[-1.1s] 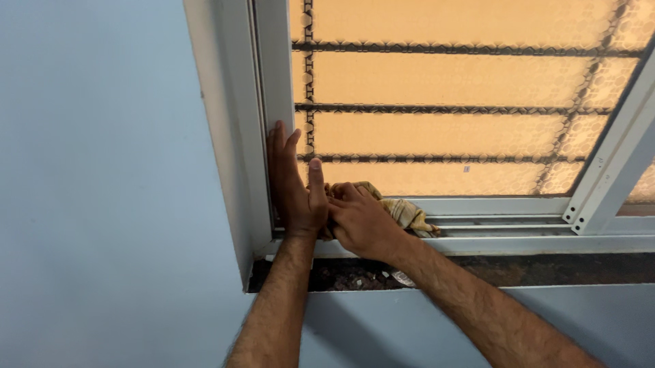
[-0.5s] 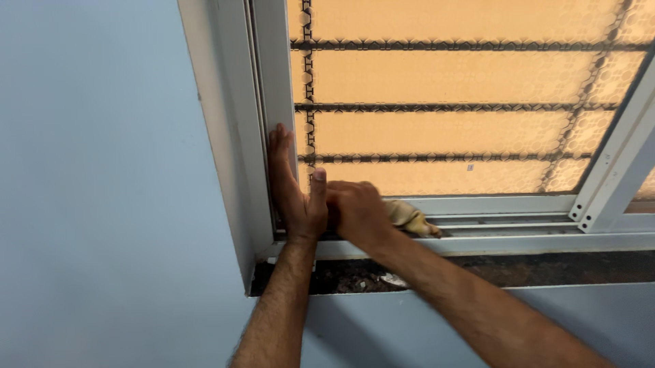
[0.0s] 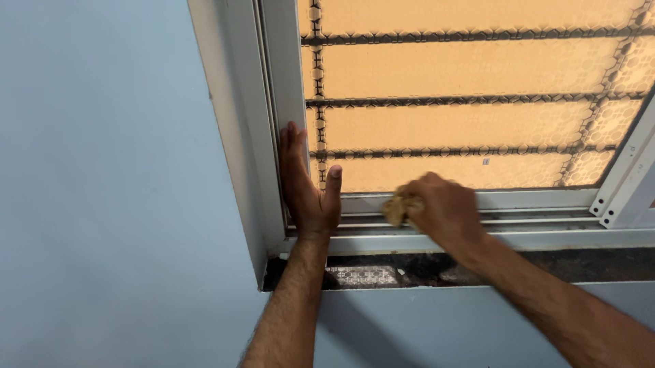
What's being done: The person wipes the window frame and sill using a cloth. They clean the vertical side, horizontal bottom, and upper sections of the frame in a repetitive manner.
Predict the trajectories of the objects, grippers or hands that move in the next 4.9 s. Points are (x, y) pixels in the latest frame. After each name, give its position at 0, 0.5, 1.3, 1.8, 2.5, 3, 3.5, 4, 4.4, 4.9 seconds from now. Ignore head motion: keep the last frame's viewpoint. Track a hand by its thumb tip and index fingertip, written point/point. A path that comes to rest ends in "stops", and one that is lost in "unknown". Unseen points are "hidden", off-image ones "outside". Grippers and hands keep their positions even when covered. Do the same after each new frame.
yellow checked cloth: (403, 209) (426, 206) (482, 202) (523, 202) (593, 187) (576, 194) (584, 198) (605, 206) (509, 207) (535, 224)
left hand: (339, 163)/(301, 131) (325, 156)/(315, 130) (387, 192)/(372, 134) stops
right hand: (396, 209)/(398, 196) (363, 204)/(358, 197) (433, 207)/(423, 197) (520, 203)/(518, 189) (564, 195)/(566, 191) (532, 209)/(539, 206) (517, 216)/(514, 209) (527, 210)/(530, 204) (454, 220)/(449, 210) (458, 214)/(463, 207)

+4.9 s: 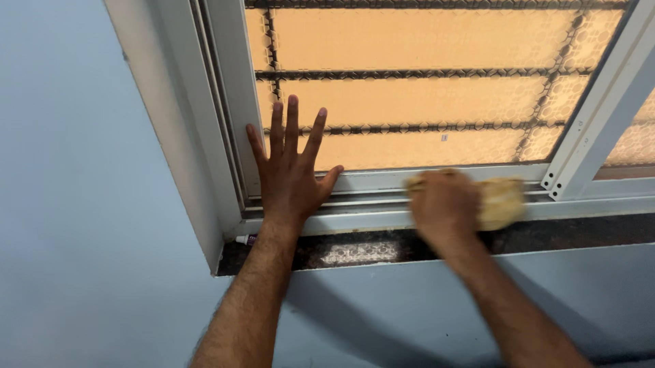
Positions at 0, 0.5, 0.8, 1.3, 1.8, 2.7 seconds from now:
yellow checked cloth: (489, 200) (567, 198) (530, 204) (538, 211) (519, 219) (570, 238)
right hand: (418, 192)/(423, 186) (495, 188)/(501, 175) (468, 200)/(473, 195) (470, 203)/(471, 199) (432, 190)/(453, 205) (505, 190)/(526, 199)

